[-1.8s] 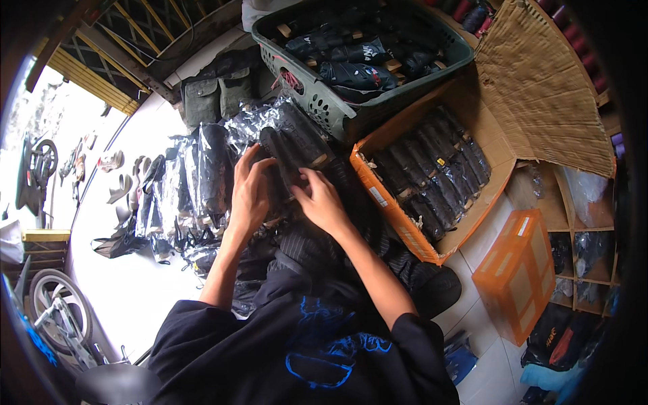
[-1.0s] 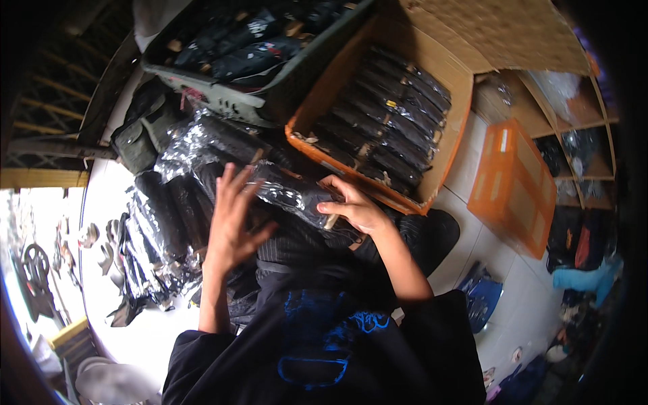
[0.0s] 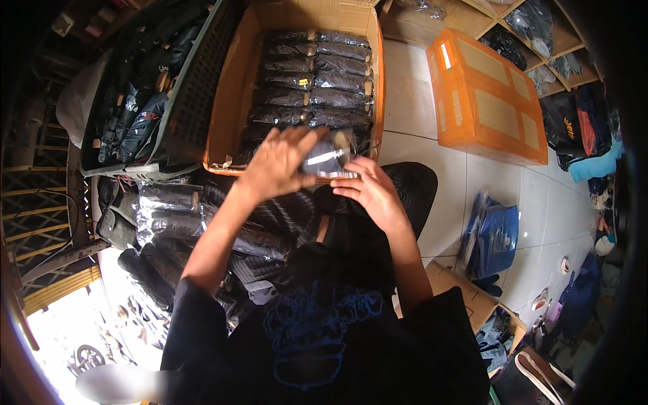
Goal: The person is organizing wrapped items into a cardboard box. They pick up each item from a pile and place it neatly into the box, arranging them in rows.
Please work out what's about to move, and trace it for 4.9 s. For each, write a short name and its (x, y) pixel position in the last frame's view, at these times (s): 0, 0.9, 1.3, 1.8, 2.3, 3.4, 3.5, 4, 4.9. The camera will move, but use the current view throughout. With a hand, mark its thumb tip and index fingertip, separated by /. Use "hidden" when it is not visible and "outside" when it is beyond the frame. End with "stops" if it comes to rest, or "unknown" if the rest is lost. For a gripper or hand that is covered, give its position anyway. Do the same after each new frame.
plastic-wrapped black folding umbrella: (316, 155) (341, 164) (332, 161) stops
plastic-wrapped black folding umbrella: (255, 242) (255, 242) (255, 242) (253, 230) (251, 221) (285, 111) (299, 117) (330, 139) (331, 142)
left hand: (309, 180)/(323, 131) (337, 169)/(343, 155) (248, 156)/(251, 148) (220, 239)/(206, 231) (234, 205)/(263, 201) (286, 124)/(310, 123) (291, 123)/(277, 115) (316, 147)/(309, 131) (211, 257)/(210, 253)
right hand: (366, 175)/(352, 161) (373, 177)/(363, 166) (310, 203)/(306, 195) (275, 244)/(269, 235) (292, 260)/(281, 230) (303, 146)/(316, 111) (325, 140)/(328, 113) (344, 155)/(348, 135) (205, 230)/(212, 209)

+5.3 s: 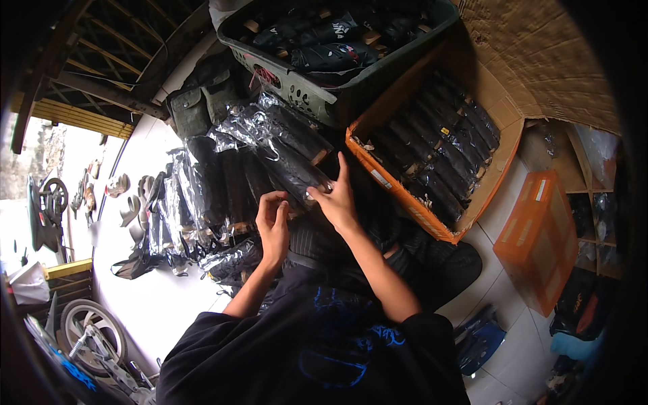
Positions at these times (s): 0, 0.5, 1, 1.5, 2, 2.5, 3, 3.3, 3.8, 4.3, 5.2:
plastic-wrapped black folding umbrella: (295, 172) (360, 211) (457, 175) stops
plastic-wrapped black folding umbrella: (299, 134) (299, 134) (299, 134) (299, 134) (299, 134) (293, 136) (309, 156) (359, 174) (449, 153) (450, 166) (462, 161)
left hand: (285, 203)/(284, 195) (335, 226)/(359, 179) (432, 176)/(462, 160) (448, 184)/(451, 173) (417, 144)/(421, 135) (272, 119)/(252, 107) (280, 138)/(279, 139) (324, 154)/(319, 151) (435, 140)/(424, 132) (438, 158)/(432, 148) (242, 187)/(245, 181)
right hand: (310, 189)/(334, 157) (393, 227)/(390, 208) (470, 184)/(471, 178) (457, 191)/(456, 189) (446, 178)/(450, 164) (301, 163)/(326, 131) (338, 176)/(342, 162) (378, 202)/(390, 169) (458, 176)/(469, 157) (460, 186)/(464, 173) (296, 195)/(298, 183)

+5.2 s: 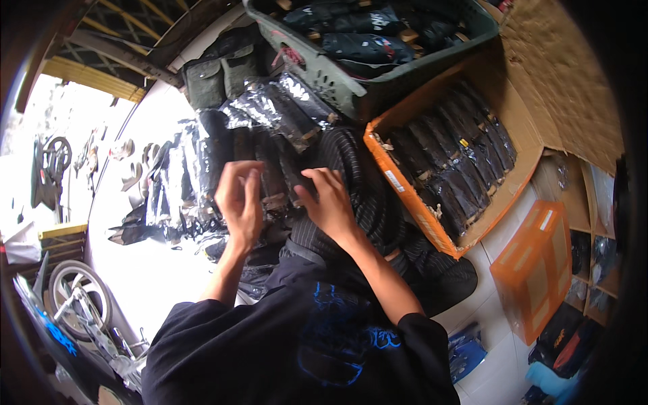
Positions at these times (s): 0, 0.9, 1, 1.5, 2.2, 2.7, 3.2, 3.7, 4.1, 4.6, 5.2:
plastic-wrapped black folding umbrella: (291, 167) (275, 163) (308, 171) (440, 175) (482, 166) (491, 164) stops
plastic-wrapped black folding umbrella: (287, 116) (287, 116) (287, 116) (287, 116) (287, 116) (287, 116) (284, 116) (289, 117) (340, 165) (471, 156) (489, 157)
left hand: (252, 169)/(256, 162) (267, 173)/(267, 155) (290, 157)/(307, 150) (434, 167)/(438, 163) (436, 186)/(435, 182) (431, 187)/(426, 183) (282, 96)/(255, 85) (282, 97)/(266, 89) (328, 147)/(308, 123) (427, 147)/(417, 136) (415, 170)/(412, 162)
right hand: (306, 184)/(310, 171) (290, 220)/(301, 167) (323, 219)/(332, 170) (423, 209)/(453, 182) (476, 181)/(487, 159) (472, 177)/(484, 160) (389, 175)/(398, 152) (381, 195)/(388, 173) (339, 203)/(361, 173) (453, 174)/(469, 160) (481, 166)/(490, 148)

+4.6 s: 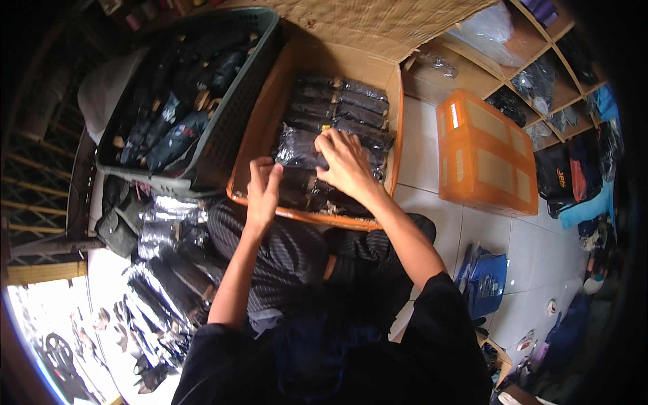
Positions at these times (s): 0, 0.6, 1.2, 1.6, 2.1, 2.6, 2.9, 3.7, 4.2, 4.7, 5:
plastic-wrapped black folding umbrella: (312, 148) (363, 118) (358, 113) stops
plastic-wrapped black folding umbrella: hidden hidden hidden (181, 209) (187, 205) (171, 234) (195, 250) (348, 112) (366, 99) (373, 102) (363, 102)
left hand: (282, 168)/(273, 164) (296, 189)/(290, 184) (295, 191)/(291, 190) (167, 202)/(161, 200) (184, 188)/(179, 196) (163, 232)/(168, 212) (209, 226)/(195, 220) (317, 191)/(312, 186) (319, 196)/(311, 194) stops
right hand: (322, 168)/(324, 147) (365, 129)/(361, 108) (338, 145)/(337, 128) (287, 197)/(283, 179) (283, 224)/(278, 207) (268, 244)/(263, 225) (248, 276)/(243, 238) (349, 131)/(355, 112) (374, 113)/(368, 99) (361, 127)/(361, 105) (332, 148)/(334, 129)

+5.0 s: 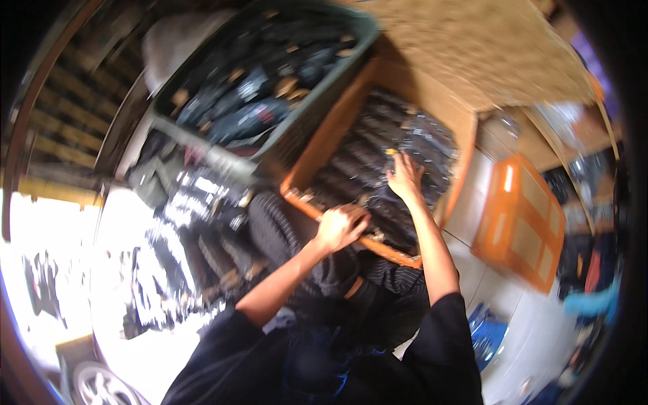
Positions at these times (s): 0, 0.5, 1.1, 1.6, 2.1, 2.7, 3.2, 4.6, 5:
plastic-wrapped black folding umbrella: (241, 251) (241, 251) (240, 243) (273, 255) (291, 255) (371, 206) (437, 118) (439, 125) (439, 125)
left hand: (365, 218)/(359, 216) (219, 236)/(206, 218) (221, 260)/(208, 234) (246, 264)/(236, 238) (278, 262)/(290, 234) (357, 219)/(373, 182) (358, 206)/(352, 181) (361, 199)/(352, 194) (276, 222)/(267, 200)
right hand: (390, 172)/(396, 154) (277, 257)/(276, 242) (259, 269)/(258, 244) (304, 271)/(302, 254) (308, 270)/(310, 248) (372, 218)/(380, 199) (431, 126)/(436, 111) (432, 141)/(446, 136) (349, 231)/(353, 210)

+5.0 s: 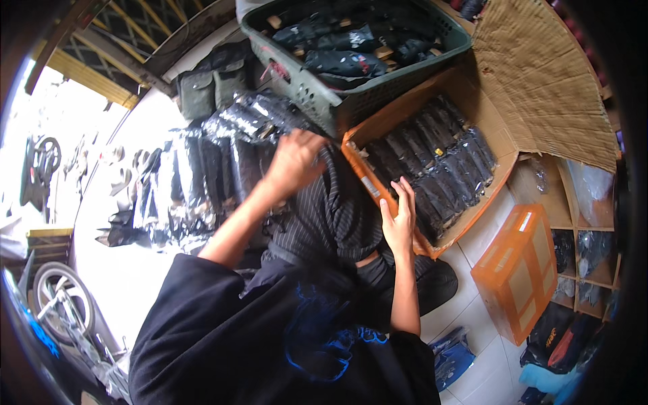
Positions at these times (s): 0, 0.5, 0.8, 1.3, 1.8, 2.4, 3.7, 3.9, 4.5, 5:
plastic-wrapped black folding umbrella: (270, 182) (275, 182) (275, 184) (278, 188) (311, 190) (358, 181) (379, 175) (382, 170) stops
plastic-wrapped black folding umbrella: (246, 174) (246, 174) (246, 174) (246, 174) (246, 174) (246, 174) (246, 174) (246, 174) (270, 197) (274, 198)
left hand: (322, 170)/(322, 145) (265, 183)/(271, 140) (265, 176)/(262, 147) (271, 184)/(275, 155) (311, 164)/(308, 144) (360, 156)/(351, 148) (360, 146)/(367, 145) (286, 151)/(297, 141) (263, 185)/(262, 155) (253, 194)/(275, 175)
right hand: (387, 201)/(397, 184) (340, 224)/(344, 206) (340, 229)/(344, 212) (328, 231)/(332, 214) (317, 240)/(328, 209) (385, 230)/(394, 204) (384, 197)/(388, 184) (394, 191)/(401, 175) (313, 215)/(315, 200) (273, 227)/(284, 199)

